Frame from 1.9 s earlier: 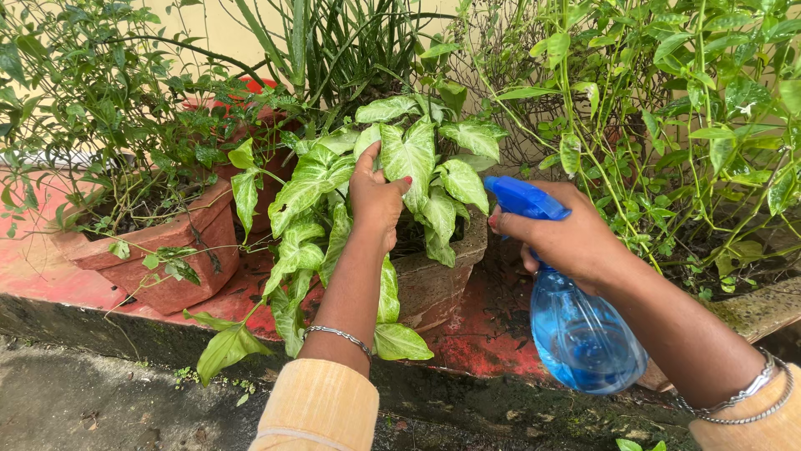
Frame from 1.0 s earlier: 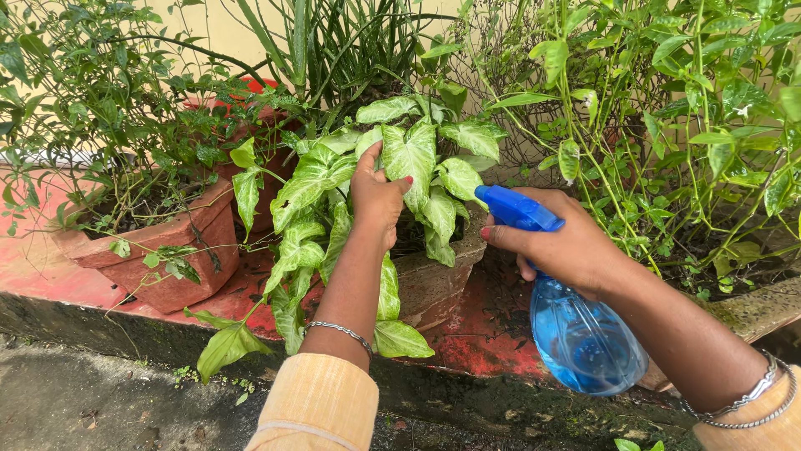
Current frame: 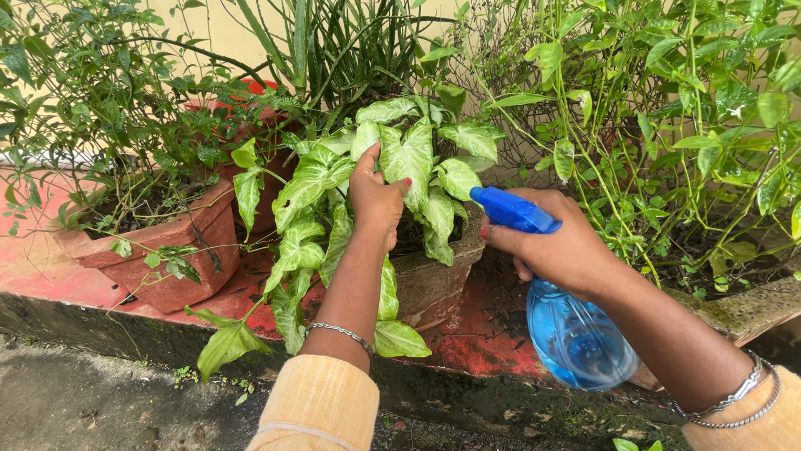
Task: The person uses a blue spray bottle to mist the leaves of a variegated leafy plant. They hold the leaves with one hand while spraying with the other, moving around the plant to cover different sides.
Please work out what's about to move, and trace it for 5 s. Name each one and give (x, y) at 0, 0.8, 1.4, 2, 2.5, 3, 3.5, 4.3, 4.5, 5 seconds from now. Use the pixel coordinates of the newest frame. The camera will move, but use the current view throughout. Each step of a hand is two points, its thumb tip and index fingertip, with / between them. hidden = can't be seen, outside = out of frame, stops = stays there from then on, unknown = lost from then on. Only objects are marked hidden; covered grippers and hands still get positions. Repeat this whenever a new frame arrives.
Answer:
blue spray bottle: (563, 302) (570, 288) (570, 301) (567, 303) (565, 303) (564, 301) (578, 310) (558, 334) (562, 336) (565, 336)
left hand: (409, 185)/(377, 144) (410, 189)/(375, 147) (409, 189)/(374, 148) (410, 188)/(375, 146) (410, 187)/(375, 145) (410, 186)/(376, 145) (426, 166)/(410, 135) (442, 191)/(422, 166) (443, 193)/(424, 166) (445, 199)/(425, 170)
right hand: (485, 235)/(485, 227) (494, 221)/(493, 210) (494, 230)/(494, 224) (487, 242)/(491, 230) (484, 239)/(487, 226) (487, 234)/(487, 221) (534, 232)/(530, 219) (518, 270)/(513, 258) (522, 270)/(516, 263) (525, 269)/(519, 264)

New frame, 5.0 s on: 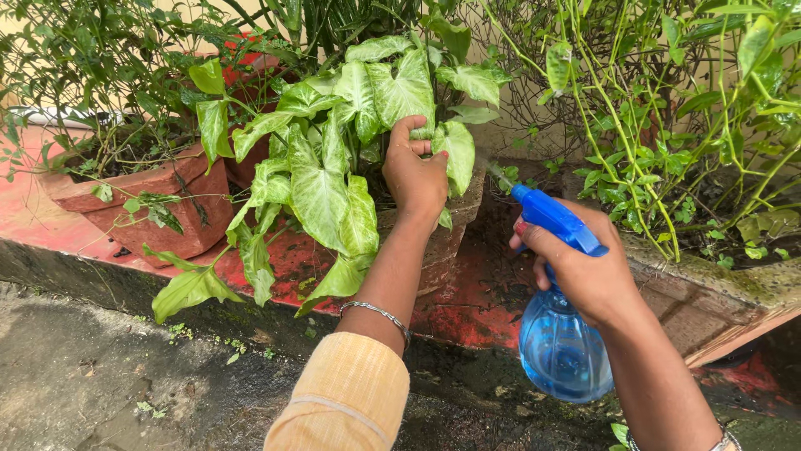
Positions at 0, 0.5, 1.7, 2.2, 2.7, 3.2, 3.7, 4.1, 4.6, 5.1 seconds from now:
blue spray bottle: (563, 306) (571, 310) (575, 310) (574, 311) (572, 307) (578, 311) (582, 311) (577, 305) stops
left hand: (444, 157)/(423, 124) (444, 158)/(423, 123) (445, 162)/(427, 125) (446, 163)/(427, 126) (447, 162)/(427, 127) (448, 163)/(427, 127) (447, 163)/(427, 127) (424, 138)/(395, 120) (400, 82)/(364, 87) (421, 140)/(401, 111)

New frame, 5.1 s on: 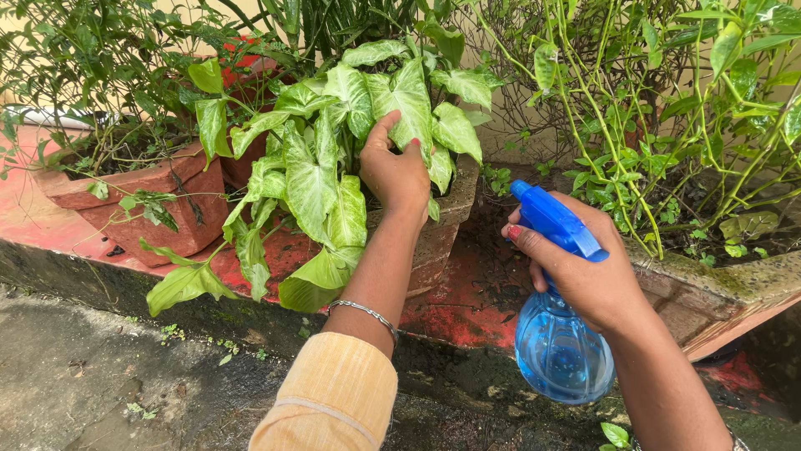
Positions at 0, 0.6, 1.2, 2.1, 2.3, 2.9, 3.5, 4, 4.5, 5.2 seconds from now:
blue spray bottle: (561, 303) (553, 305) (551, 299) (552, 298) (552, 300) (554, 300) (550, 298) (543, 296) stops
left hand: (415, 145)/(396, 116) (422, 149)/(399, 118) (422, 150)/(401, 118) (423, 151)/(402, 119) (422, 152)/(403, 120) (421, 152)/(400, 119) (422, 153)/(402, 122) (409, 156)/(387, 104) (396, 148)/(387, 117) (348, 156)/(352, 136)
right hand: (511, 234)/(513, 225) (506, 237)/(503, 230) (500, 236)/(506, 229) (496, 236)/(503, 226) (497, 233)/(500, 225) (503, 234)/(503, 225) (495, 236)/(502, 224) (490, 231)/(497, 224) (484, 234)/(489, 224) (492, 234)/(495, 224)

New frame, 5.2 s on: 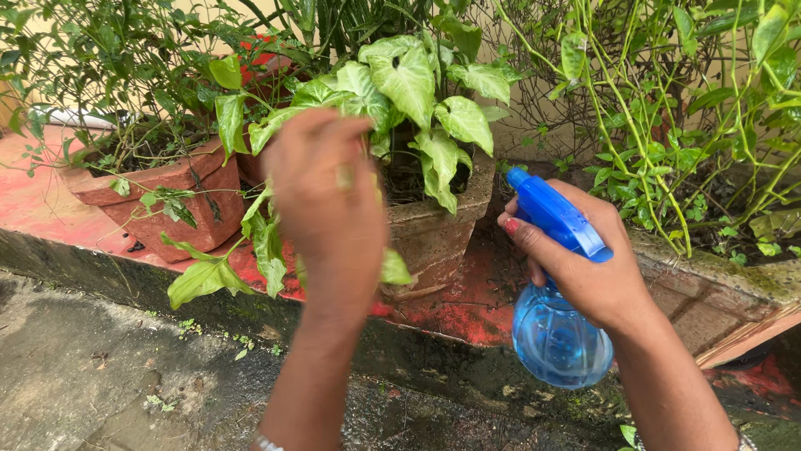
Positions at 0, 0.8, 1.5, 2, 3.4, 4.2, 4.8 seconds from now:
blue spray bottle: (559, 291) (557, 290) (525, 305) (510, 308) (429, 289) (590, 220) (516, 130)
left hand: (359, 151)/(363, 131) (360, 177)/(330, 148) (394, 203)/(363, 156) (385, 207)/(359, 158) (338, 155)/(332, 104) (314, 4)/(302, 60) (345, 73)/(349, 88)
right hand: (507, 229)/(509, 218) (504, 235)/(500, 225) (471, 248)/(470, 239) (465, 243)/(463, 233) (379, 223)/(381, 224) (525, 120)/(528, 116) (428, 52)/(447, 70)

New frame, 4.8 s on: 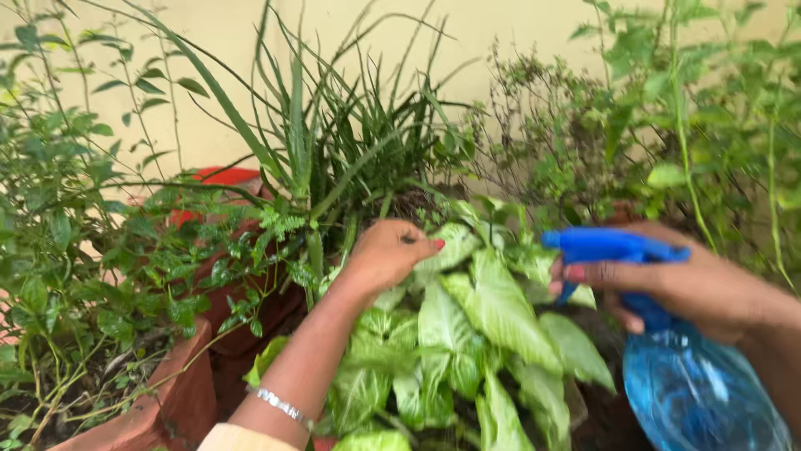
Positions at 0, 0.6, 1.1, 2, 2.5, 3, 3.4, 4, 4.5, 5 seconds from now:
blue spray bottle: (676, 345) (576, 239) (578, 229) (557, 205) (557, 204) (554, 210) (558, 208) (574, 212) stops
left hand: (439, 244)/(426, 244) (428, 199)/(422, 192) (415, 182)/(410, 178) (411, 182)/(405, 169) (411, 183)/(399, 168) (413, 185)/(401, 168) stops
right hand: (572, 271)/(565, 265) (489, 182)/(482, 174) (497, 177)/(504, 180) (475, 157)/(471, 158) (479, 168)/(482, 172) (478, 174)/(477, 178) (482, 173)/(479, 174) (493, 175)/(492, 175) (491, 177)/(496, 180) (494, 173)/(499, 173)

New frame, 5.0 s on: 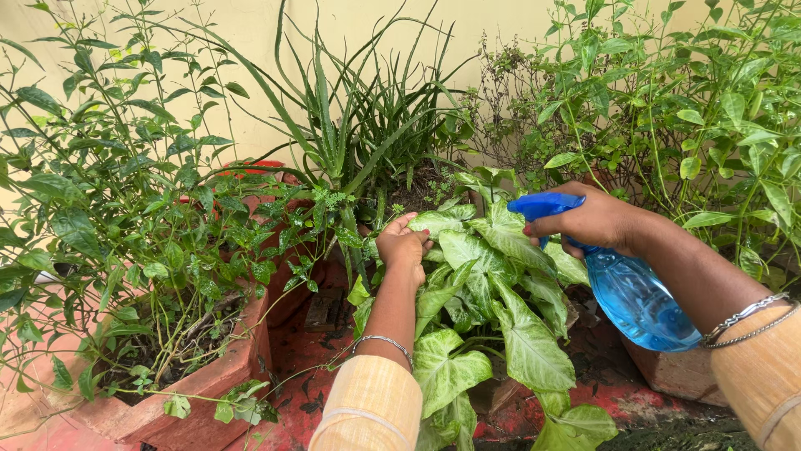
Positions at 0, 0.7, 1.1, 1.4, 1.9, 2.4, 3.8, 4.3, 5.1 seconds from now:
blue spray bottle: (618, 273) (622, 276) (622, 275) (622, 274) (622, 267) (625, 270) (624, 269) (629, 271) (634, 270)
left hand: (426, 236)/(416, 215) (426, 236)/(417, 216) (426, 236)/(415, 214) (427, 234)/(417, 213) (424, 221)/(424, 207) (413, 215)/(412, 200) (408, 219)/(405, 202) (409, 218)/(406, 201) (415, 220)/(412, 204)
right hand: (525, 232)/(527, 229) (532, 239)/(522, 234) (528, 237)/(516, 227) (526, 236)/(514, 227) (532, 227)/(526, 225) (531, 226)/(531, 225) (529, 225)/(532, 225) (531, 227)/(523, 218) (540, 226)/(540, 227)

